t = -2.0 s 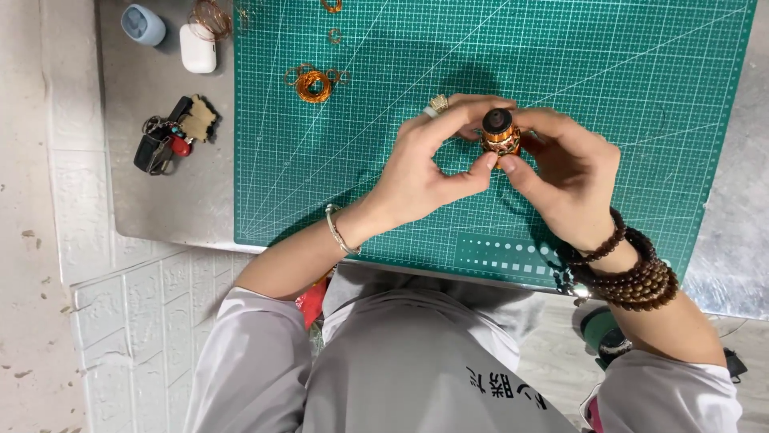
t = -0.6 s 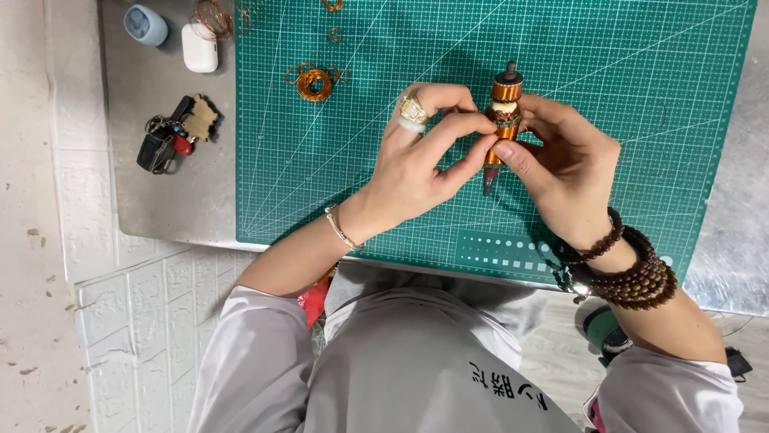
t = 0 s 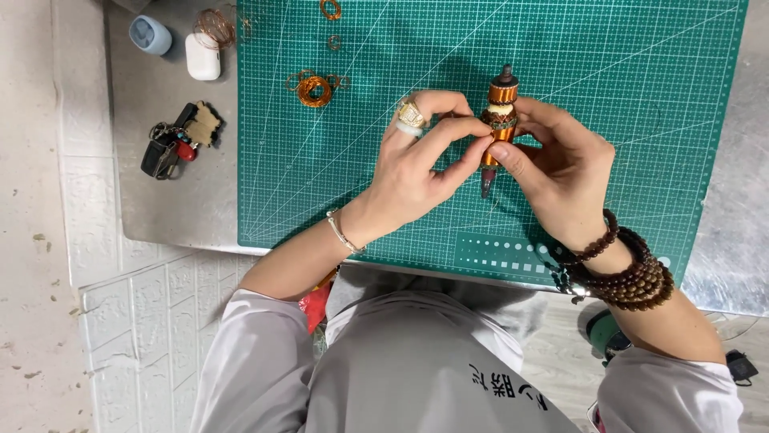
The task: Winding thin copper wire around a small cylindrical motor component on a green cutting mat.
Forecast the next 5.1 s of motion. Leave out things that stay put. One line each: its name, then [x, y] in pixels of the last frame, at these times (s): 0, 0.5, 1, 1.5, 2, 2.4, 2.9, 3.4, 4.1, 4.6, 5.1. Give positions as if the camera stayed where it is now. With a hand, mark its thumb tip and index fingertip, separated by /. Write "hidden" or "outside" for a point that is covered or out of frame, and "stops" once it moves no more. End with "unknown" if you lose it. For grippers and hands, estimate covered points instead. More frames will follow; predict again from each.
copper-wound cylindrical motor rotor: [500, 126] [499, 126] [500, 125] [502, 124] [502, 126] [502, 127] [500, 128] [503, 130] [512, 119] [512, 117] [522, 101]
left hand: [488, 139]/[483, 128] [487, 138]/[481, 128] [487, 136]/[484, 125] [487, 135]/[483, 125] [486, 138]/[486, 124] [488, 138]/[487, 129] [488, 145]/[487, 128] [484, 140]/[486, 132] [488, 144]/[492, 79] [489, 148]/[497, 97] [480, 155]/[486, 149]
right hand: [493, 155]/[511, 100] [491, 155]/[510, 101] [493, 152]/[511, 98] [492, 153]/[515, 101] [492, 155]/[513, 100] [495, 157]/[516, 100] [493, 160]/[511, 102] [491, 159]/[516, 104] [518, 135]/[523, 91] [523, 137]/[529, 88] [527, 118]/[537, 67]

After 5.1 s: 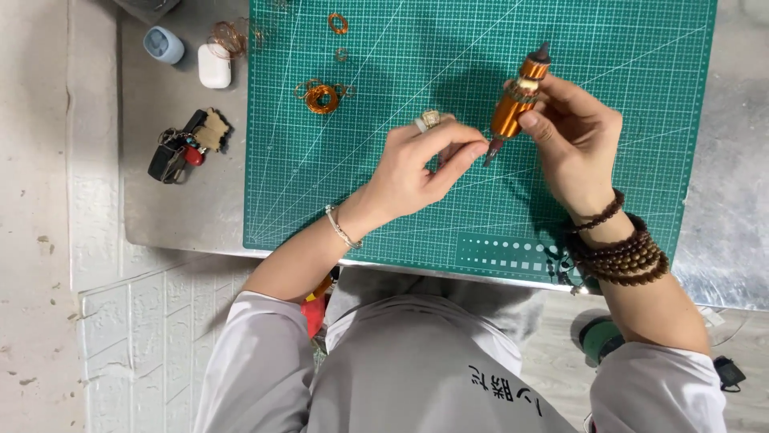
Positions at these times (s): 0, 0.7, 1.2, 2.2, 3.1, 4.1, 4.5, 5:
copper-wound cylindrical motor rotor: [517, 103] [544, 74] [547, 78] [517, 116] [459, 77] [428, 65] [365, 33] [349, 27]
left hand: [481, 150]/[486, 145] [474, 248]/[474, 259] [455, 310]/[449, 325] [527, 130]/[536, 107] [462, 83]/[469, 46] [433, 74]/[438, 28] [364, 33]/outside [343, 23]/outside
right hand: [522, 119]/[530, 74] [552, 77]/[561, 45] [559, 85]/[567, 55] [531, 122]/[547, 98] [495, 141]/[498, 145] [467, 162]/[471, 174] [467, 193]/[463, 192] [530, 203]/[523, 210]

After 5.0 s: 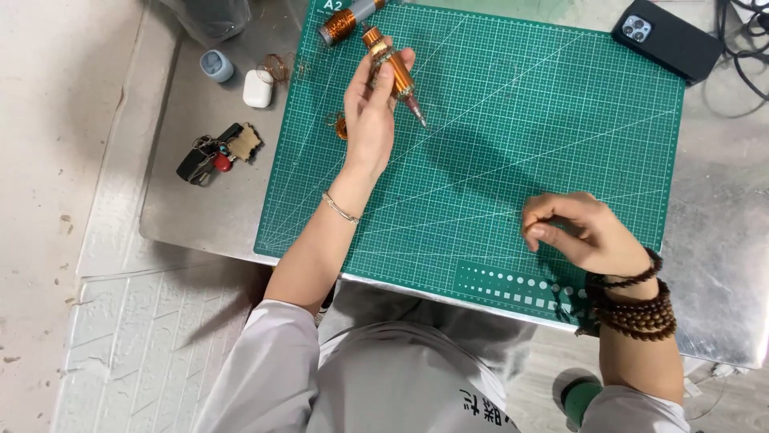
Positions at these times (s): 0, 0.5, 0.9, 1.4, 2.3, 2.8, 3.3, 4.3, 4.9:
copper-wound cylindrical motor rotor: [392, 72] [390, 70] [390, 72] [445, 99] [422, 86] [419, 85] [454, 125] [497, 186] [497, 186]
left hand: [389, 68]/[391, 40] [382, 65]/[383, 39] [385, 68]/[385, 44] [443, 100]/[447, 75] [417, 84]/[419, 62] [417, 85]/[419, 60] [468, 131]/[466, 123] [422, 188]/[414, 192] [394, 185]/[383, 199]
right hand: [531, 230]/[524, 236] [608, 229]/[598, 236] [627, 218]/[611, 228] [682, 202]/[661, 210] [634, 168]/[622, 171] [601, 154]/[599, 144] [548, 200]/[546, 186] [630, 179]/[634, 180] [623, 189]/[622, 188]

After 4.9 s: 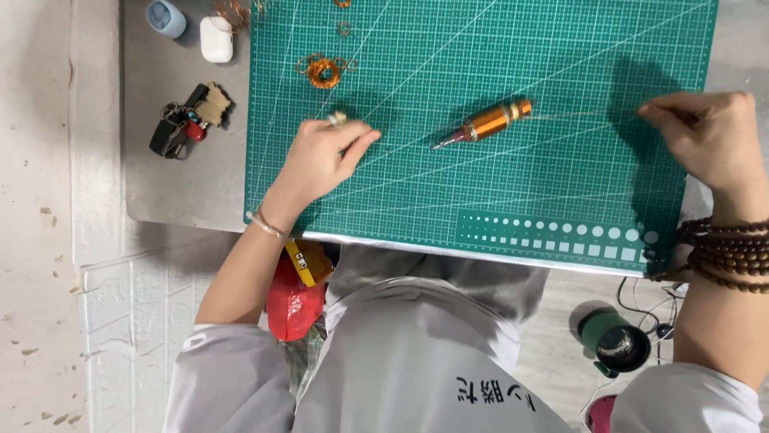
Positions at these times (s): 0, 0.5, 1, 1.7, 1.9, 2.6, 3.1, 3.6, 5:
left hand: [377, 137]/[369, 153] [388, 154]/[343, 174] [446, 141]/[443, 130] [468, 139]/[488, 117] [445, 106]/[472, 65] [457, 116]/[438, 119] [447, 133]/[417, 155] [432, 135]/[410, 164] [347, 145]/[319, 179]
right hand: [645, 109]/[644, 108] [629, 157]/[620, 136] [578, 154]/[585, 125] [536, 143]/[546, 125] [547, 148]/[553, 148] [542, 124]/[577, 147] [551, 117]/[572, 152] [560, 107]/[574, 146] [672, 99]/[655, 108]

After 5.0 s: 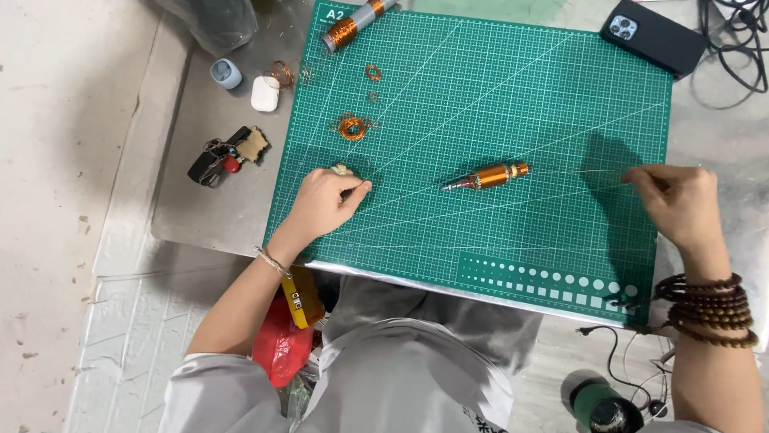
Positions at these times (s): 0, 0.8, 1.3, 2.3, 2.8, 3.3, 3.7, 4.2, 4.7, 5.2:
left hand: [369, 183]/[341, 210] [419, 166]/[411, 131] [475, 178]/[476, 161] [460, 169]/[460, 171] [444, 172]/[445, 175] [445, 171]/[442, 172] [435, 176]/[436, 178] [418, 179]/[420, 181] [364, 175]/[364, 176] [291, 173]/[292, 173]
right hand: [637, 170]/[625, 177] [586, 197]/[601, 146] [488, 175]/[486, 160] [496, 186]/[490, 173] [494, 186]/[497, 173] [539, 179]/[534, 179] [539, 183]/[536, 187] [549, 184]/[545, 185] [556, 176]/[552, 179] [570, 170]/[568, 172]

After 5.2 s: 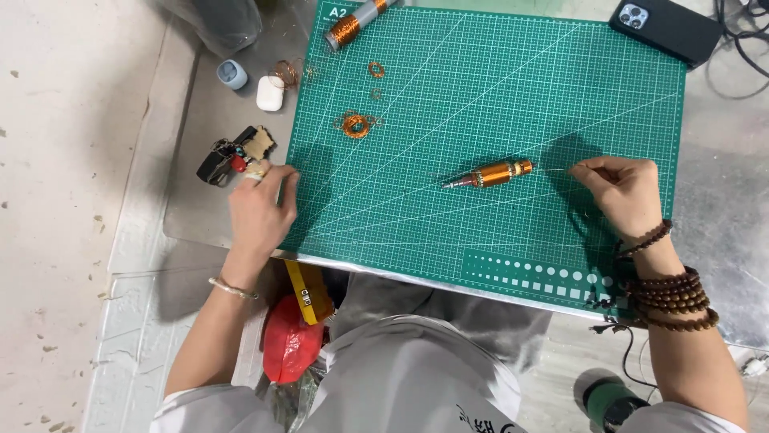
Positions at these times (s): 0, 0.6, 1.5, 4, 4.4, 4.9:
copper-wound cylindrical motor rotor: [494, 174] [494, 174] [507, 168] [474, 159] [482, 155] [480, 146]
left hand: [293, 174]/[294, 174] [234, 193]/[238, 194] [515, 180]/[489, 166] unknown
right hand: [576, 167]/[574, 169] [591, 160]/[589, 166] [602, 172]/[601, 178] [577, 146]/[571, 148] [582, 144]/[572, 150] [589, 148]/[585, 158]

